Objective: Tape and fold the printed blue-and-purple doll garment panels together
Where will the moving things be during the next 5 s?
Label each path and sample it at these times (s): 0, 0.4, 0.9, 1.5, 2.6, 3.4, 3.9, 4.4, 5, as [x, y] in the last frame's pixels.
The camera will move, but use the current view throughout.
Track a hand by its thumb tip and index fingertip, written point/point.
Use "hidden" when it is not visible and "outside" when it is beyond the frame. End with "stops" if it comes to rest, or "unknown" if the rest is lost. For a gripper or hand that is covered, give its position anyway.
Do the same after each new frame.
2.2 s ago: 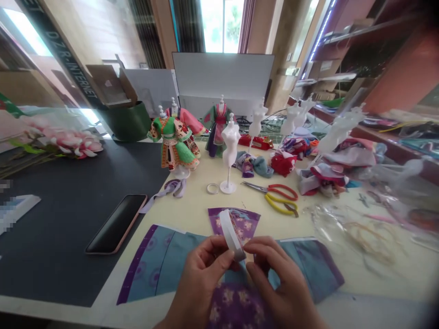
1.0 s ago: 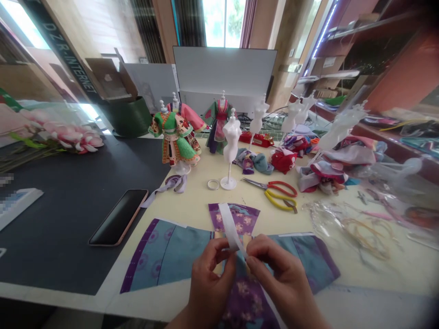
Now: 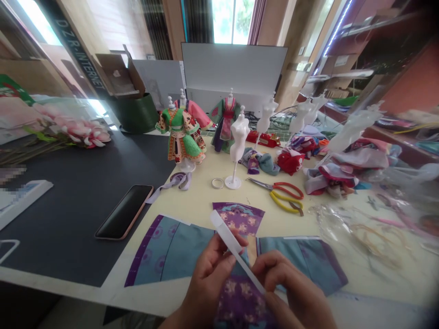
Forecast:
white tape roll: [226, 233] [201, 236] [200, 230] [187, 231] [185, 229] [197, 222] [205, 223] [209, 225] [213, 227]
left hand: [236, 253]/[239, 235] [210, 244]/[219, 235] [210, 237]/[218, 230] [206, 249]/[212, 236] [207, 240]/[212, 229] [205, 228]/[207, 219] stops
right hand: [267, 287]/[274, 303] [257, 277]/[261, 288] [252, 272]/[256, 284] [248, 258]/[251, 271] [234, 222]/[236, 229] [242, 240]/[245, 248] [244, 243]/[247, 254] [243, 245]/[250, 257] [241, 241]/[245, 251]

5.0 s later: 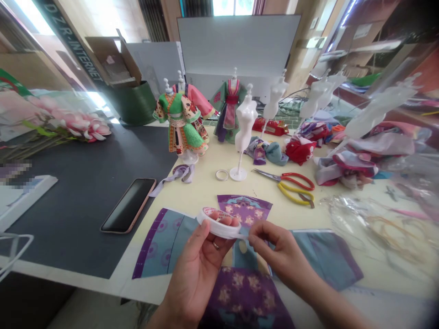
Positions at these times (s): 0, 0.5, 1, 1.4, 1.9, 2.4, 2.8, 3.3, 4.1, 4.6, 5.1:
white tape roll: [219, 222] [224, 224] [232, 227] [240, 239] [244, 258] [237, 250] [231, 241] [229, 242] [222, 232] [220, 230] [220, 221]
red-and-yellow-handled scissors: [286, 183] [286, 183] [286, 183] [286, 183] [286, 183] [286, 183] [286, 183] [286, 183] [285, 181] [291, 183] [288, 204]
left hand: [210, 220]/[215, 215] [211, 222]/[221, 218] [216, 221]/[226, 212] [229, 262]/[237, 231] [242, 279]/[241, 287] [242, 258]/[243, 269] [239, 245]/[239, 229] [236, 247]/[239, 242] [227, 235]/[229, 221] [217, 231]/[219, 212] [217, 223]/[215, 203]
right hand: [249, 236]/[254, 247] [248, 235]/[254, 244] [253, 246]/[260, 253] [264, 254]/[275, 262] [269, 259]/[283, 267] [273, 251]/[285, 262] [273, 236]/[285, 254] [271, 228]/[284, 246] [303, 190]/[300, 188] [302, 192]/[302, 186] unknown

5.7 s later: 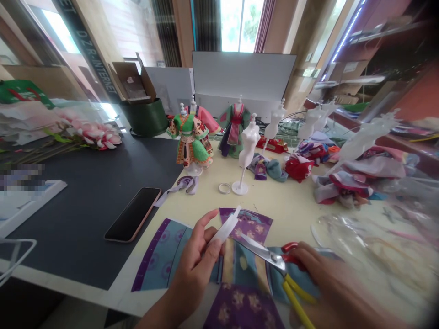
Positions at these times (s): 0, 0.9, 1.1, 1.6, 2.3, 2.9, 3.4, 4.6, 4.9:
white tape roll: [222, 231] [227, 235] [227, 236] [226, 236] [210, 227] [207, 183] stops
red-and-yellow-handled scissors: [283, 266] [281, 268] [280, 267] [278, 264] [289, 252] [293, 252] [282, 258] [293, 200] [287, 196]
short white tape strip: hidden hidden hidden hidden [244, 210] [249, 212] [237, 221] [214, 211] [212, 219]
left hand: [221, 234]/[217, 212] [226, 238]/[221, 214] [226, 238]/[221, 215] [226, 238]/[219, 215] [211, 228]/[206, 208] [206, 187]/[214, 189] [236, 214]/[234, 231] [215, 218]/[213, 225] [213, 225]/[210, 234]
right hand: [292, 295]/[285, 263] [289, 292]/[283, 262] [291, 286]/[284, 263] [288, 280]/[282, 261] [296, 266]/[297, 251] [301, 268]/[299, 250] [289, 272]/[292, 255] [295, 205]/[293, 195] [290, 200]/[287, 191]

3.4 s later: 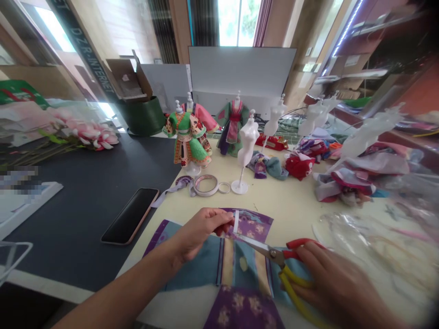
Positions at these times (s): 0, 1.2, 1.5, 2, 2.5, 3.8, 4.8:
red-and-yellow-handled scissors: [283, 260] [293, 198] [287, 194] stops
short white tape strip: [236, 222] [212, 212] [210, 221] [230, 238] [221, 235] [253, 233] [235, 225]
left hand: [234, 215]/[233, 233] [212, 220]/[211, 227] [211, 227]/[208, 237] [231, 249]/[233, 261] [226, 253]/[229, 250] [281, 279]/[259, 242] [260, 259]/[237, 231]
right hand: [290, 274]/[293, 256] [296, 204]/[293, 193] [290, 198]/[287, 190] [264, 232]/[259, 231] [263, 226]/[255, 231] [279, 226]/[271, 222] [277, 249]/[271, 249]

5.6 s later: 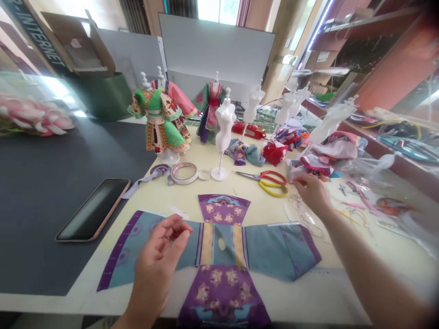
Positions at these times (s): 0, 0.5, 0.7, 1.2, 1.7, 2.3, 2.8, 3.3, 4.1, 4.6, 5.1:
blue-and-purple printed doll garment: [222, 244] [222, 244] [222, 244] [222, 244] [222, 244] [222, 245] [224, 251] [225, 250] [239, 253] [229, 247] [229, 247]
short white tape strip: [178, 212] [204, 218] [210, 220] [212, 222] [214, 228] [242, 230] hidden hidden hidden [200, 218] [199, 220]
left hand: [188, 229]/[181, 219] [204, 233]/[206, 225] [211, 237]/[214, 228] [213, 239]/[217, 228] [215, 244]/[220, 234] [224, 321]/[228, 267] [225, 297]/[227, 260] [201, 275]/[209, 255] [191, 240]/[202, 230] [185, 220]/[194, 219] [182, 219]/[192, 217]
right hand: [293, 181]/[292, 182] [255, 210]/[250, 210] [230, 226]/[225, 227] [225, 227]/[226, 233] [228, 234]/[234, 243] [259, 244]/[254, 240] [272, 245]/[269, 232] [267, 246]/[266, 226] [263, 237]/[261, 216] [214, 230]/[212, 225] [214, 230]/[211, 227]

